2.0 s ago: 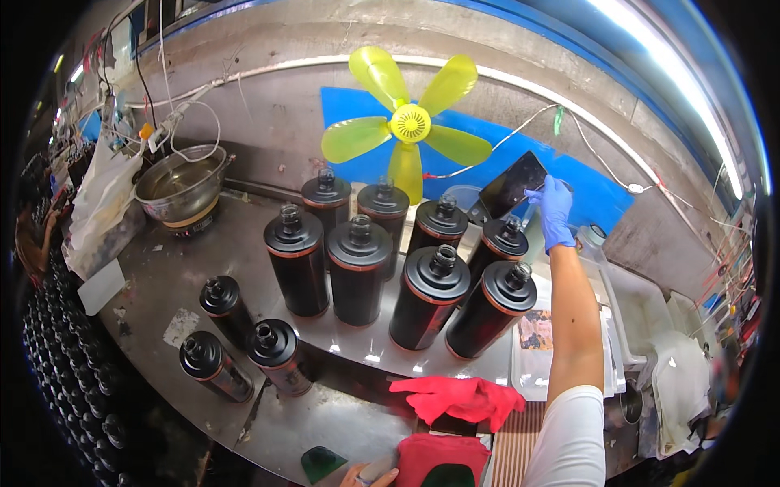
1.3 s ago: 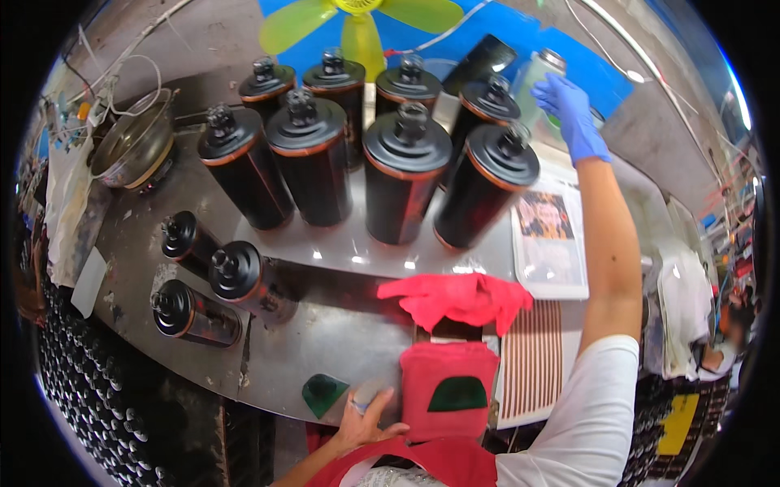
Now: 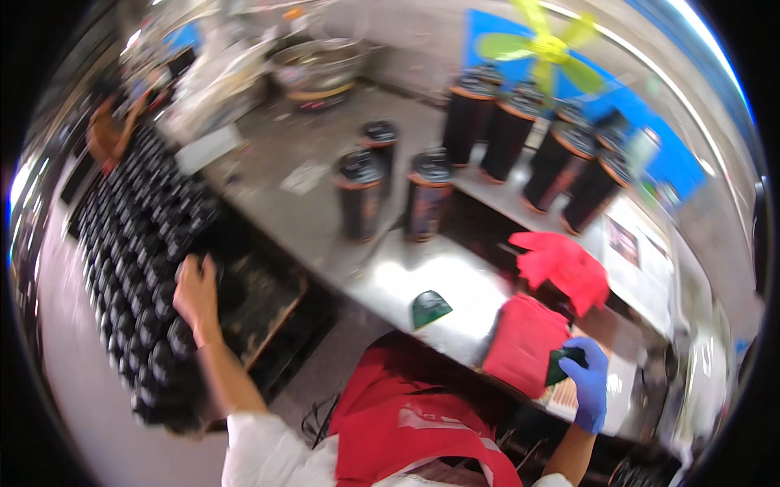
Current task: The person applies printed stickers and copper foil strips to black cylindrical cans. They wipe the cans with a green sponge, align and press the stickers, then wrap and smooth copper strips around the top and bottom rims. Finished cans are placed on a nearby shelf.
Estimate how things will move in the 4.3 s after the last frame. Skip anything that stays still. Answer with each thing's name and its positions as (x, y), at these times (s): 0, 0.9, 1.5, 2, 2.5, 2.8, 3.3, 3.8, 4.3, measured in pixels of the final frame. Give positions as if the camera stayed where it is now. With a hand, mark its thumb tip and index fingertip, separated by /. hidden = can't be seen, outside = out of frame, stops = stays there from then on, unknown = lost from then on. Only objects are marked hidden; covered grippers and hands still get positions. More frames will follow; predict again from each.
black cylindrical bottle: (210, 282) (560, 309) (561, 318) (557, 315) (557, 316) (557, 315) (562, 313) stops
printed label sticker: (623, 241) (623, 241) (623, 244) (623, 281) (629, 289) (643, 295) (627, 323) (587, 341) (573, 326)
green scraper: (563, 364) (562, 364) (631, 295) (612, 366) (616, 346) (636, 341) (635, 373) (613, 369) (595, 359)
left hand: (205, 260)/(196, 266) (571, 295)/(562, 261) (558, 337)/(548, 301) (551, 327)/(544, 292) (556, 330)/(546, 292) (560, 330)/(549, 285) (558, 336)/(542, 272) (570, 322)/(572, 316) (558, 316)/(561, 307)
right hand: (563, 364)/(566, 346) (562, 334)/(566, 312) (640, 273)/(642, 259) (630, 331)/(629, 333) (633, 316)/(625, 325) (654, 314)/(656, 318) (641, 338)/(642, 319) (605, 342)/(599, 322) (594, 327)/(593, 325)

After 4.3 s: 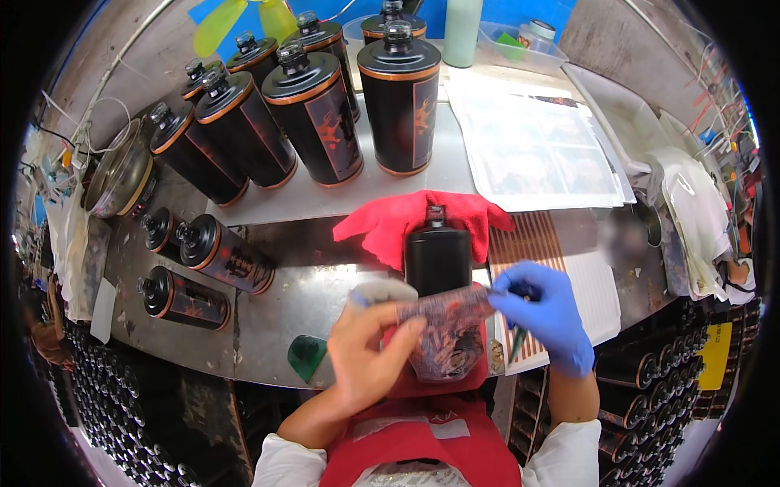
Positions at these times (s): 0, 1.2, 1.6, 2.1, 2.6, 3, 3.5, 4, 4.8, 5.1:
printed label sticker: (446, 331) (445, 308) (445, 305) (440, 304) (444, 299) (440, 298) (444, 300) (442, 300) (437, 299) (442, 302)
green scraper: (517, 336) (497, 304) (493, 300) (502, 354) (498, 379) (492, 370) (496, 351) (496, 364) (500, 375) (496, 323)
left hand: (418, 326)/(416, 312) (407, 267)/(408, 263) (409, 259)/(407, 254) (416, 332)/(411, 324) (415, 354)/(408, 359) (408, 354)/(404, 347) (437, 318)/(416, 259) (439, 322)/(414, 258) (368, 291)/(354, 289) (410, 272)/(405, 249)
right hand: (492, 302)/(492, 294) (477, 259)/(479, 257) (474, 253)/(477, 254) (475, 321)/(477, 312) (474, 344)/(477, 340) (474, 322)/(478, 319) (482, 296)/(481, 295) (475, 309)/(478, 307) (482, 325)/(479, 323) (477, 268)/(473, 263)

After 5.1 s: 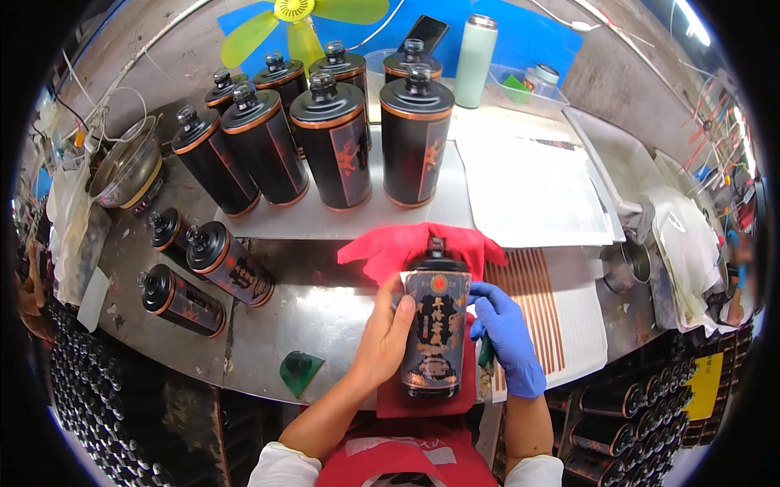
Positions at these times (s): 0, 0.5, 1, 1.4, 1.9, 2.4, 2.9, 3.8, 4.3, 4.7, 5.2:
green scraper: (485, 351) (498, 349) (510, 347) (519, 346) (504, 347) (483, 348) (485, 315) (440, 324) (474, 329) (457, 387) (424, 367)
green scraper: (300, 371) (300, 371) (300, 371) (300, 371) (303, 368) (379, 334) (392, 313) (414, 359) (384, 358) (327, 350) (325, 358)
left hand: (408, 298)/(403, 277) (399, 275)/(433, 284) (396, 281)/(422, 281) (412, 379)/(407, 327) (312, 373)/(294, 355) (379, 313)/(366, 301) (391, 290)/(381, 282) (415, 345)/(399, 330) (378, 341)/(368, 332) (327, 336)/(316, 328) (420, 377)/(413, 329)
right hand: (470, 299)/(467, 294) (467, 277)/(446, 293) (487, 263)/(453, 288) (519, 339)/(518, 318) (446, 257)/(433, 238) (477, 337)/(490, 313) (488, 302)/(491, 286) (453, 335)/(462, 308) (480, 318)/(490, 296) (467, 389)/(477, 383) (442, 386)/(436, 375)

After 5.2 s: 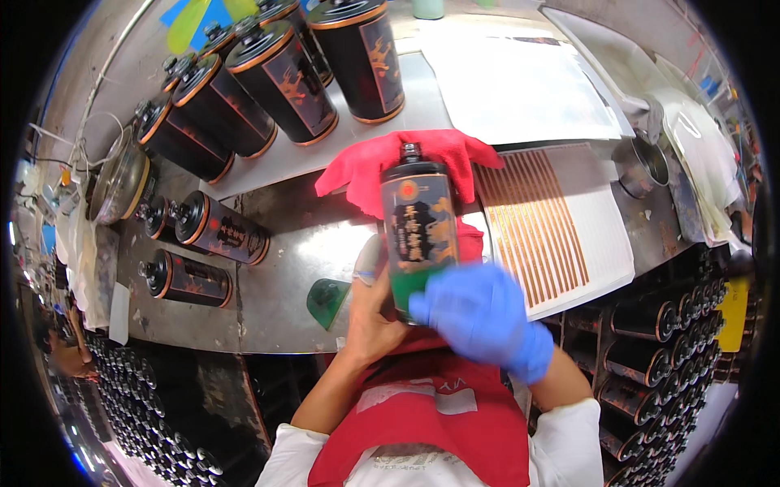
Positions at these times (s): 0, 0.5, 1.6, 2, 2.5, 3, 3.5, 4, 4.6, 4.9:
printed label sticker: (420, 237) (422, 245) (426, 241) (425, 241) (439, 244) (435, 243) (424, 244) (423, 245) (430, 238) (430, 238)
green scraper: (413, 290) (423, 343) (442, 142) (413, 158) (425, 352) (588, 294) (596, 317) (604, 341) (626, 361) (607, 274)
copper foil strip: (569, 217) (569, 217) (569, 217) (569, 217) (569, 217) (574, 219) (578, 246) (591, 276) (535, 351) (477, 245)
left hand: (425, 305)/(405, 251) (431, 313)/(398, 259) (425, 313)/(393, 262) (429, 316)/(395, 264) (442, 327)/(381, 251) (443, 323)/(390, 236) (429, 321)/(380, 240) (430, 324)/(383, 238) (509, 317)/(530, 333) (403, 269)/(408, 270)
right hand: (439, 311)/(427, 298) (451, 352)/(432, 343) (444, 154)/(444, 131) (412, 164)/(406, 141) (464, 358)/(430, 348) (590, 264)/(601, 273) (605, 295)/(598, 302) (604, 324)/(597, 313) (582, 351)/(569, 328) (566, 237)/(566, 232)

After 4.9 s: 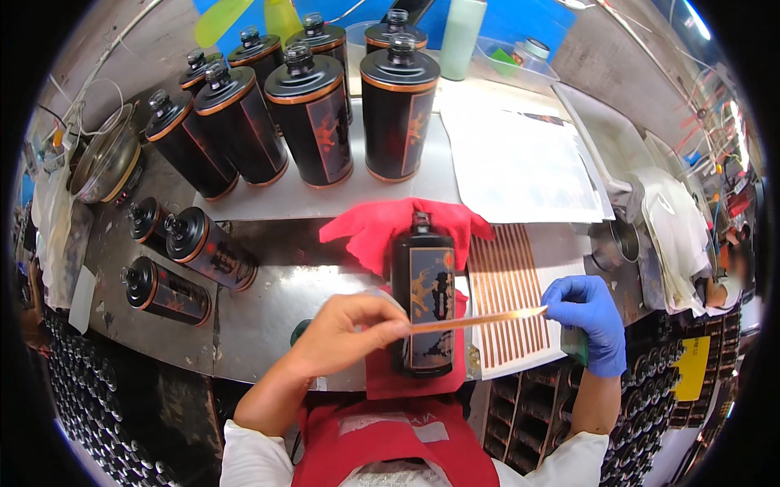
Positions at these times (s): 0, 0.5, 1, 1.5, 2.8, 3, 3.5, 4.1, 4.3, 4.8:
black cylindrical bottle: (424, 298) (424, 298) (424, 298) (424, 298) (412, 303) (409, 305) (409, 304) (413, 302) (413, 301) (417, 295)
printed label sticker: (431, 306) (431, 306) (431, 306) (431, 306) (414, 312) (402, 315) hidden hidden hidden hidden
green scraper: (576, 346) (557, 288) (551, 282) (546, 285) (527, 283) (519, 286) (495, 291) (486, 293) (486, 293) (507, 290)
copper foil strip: (478, 320) (459, 248) (456, 248) (456, 251) (442, 248) (437, 250) (420, 248) stops
left hand: (407, 332)/(409, 331) (389, 251)/(386, 249) (391, 247)/(389, 247) (396, 250)/(388, 246) (427, 386)/(390, 309) (413, 388)/(375, 311) (418, 385)/(400, 333) (433, 389)/(417, 328) (446, 390)/(430, 329) (393, 328)/(364, 268)
right hand: (546, 314)/(546, 309) (538, 250)/(538, 255) (533, 247)/(533, 252) (529, 252)/(530, 257) (501, 250)/(501, 257) (491, 252)/(490, 258) (458, 252)/(457, 259) (445, 248)/(445, 255) (444, 249)/(446, 255) (482, 241)/(479, 256)

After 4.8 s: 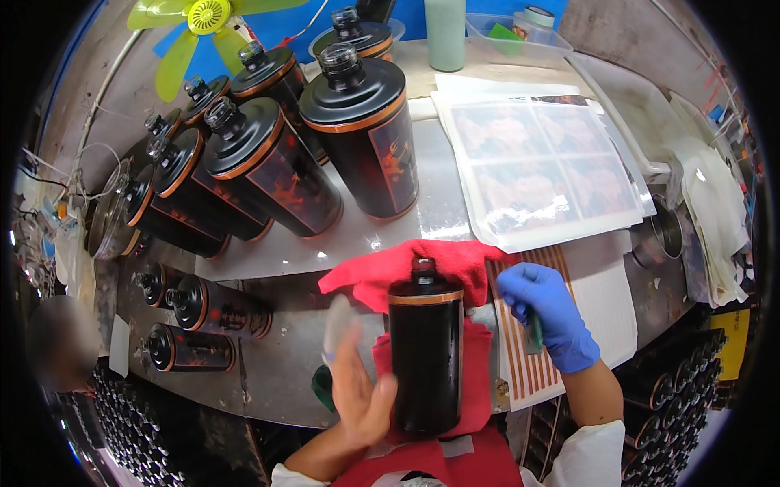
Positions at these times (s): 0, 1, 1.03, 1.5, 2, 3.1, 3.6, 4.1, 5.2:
black cylindrical bottle: (425, 353) (419, 347) (420, 347) (420, 343) (416, 343) (414, 345) (417, 348) (420, 347) (424, 390)
printed label sticker: hidden (446, 377) (443, 368) (418, 344) (393, 342) (429, 362) (425, 350) (431, 347) (442, 393)
green scraper: (533, 330) (466, 313) (472, 315) (461, 312) (464, 313) (483, 328) (575, 396) (580, 402) (576, 455)
copper foil strip: (427, 298) (407, 289) (410, 288) (404, 289) (402, 288) (414, 278) (415, 278) (420, 277) (420, 333)
copper foil strip: (568, 282) (568, 282) (568, 282) (568, 282) (568, 282) (568, 282) (565, 302) (572, 312) (489, 403)
left hand: (400, 389)/(364, 330) (452, 417)/(425, 364) (450, 421)/(416, 362) (454, 421)/(463, 387) (455, 423)/(451, 384) (428, 426)/(386, 359) (429, 429)/(376, 354) (437, 416)/(394, 355) (406, 460)/(408, 454)
right hand: (502, 276)/(500, 291) (466, 304)/(475, 272) (470, 303)/(479, 271) (462, 305)/(473, 270) (467, 303)/(479, 272) (487, 312)/(491, 292) (586, 370)/(600, 373) (586, 374)/(586, 368) (551, 424)/(559, 419)

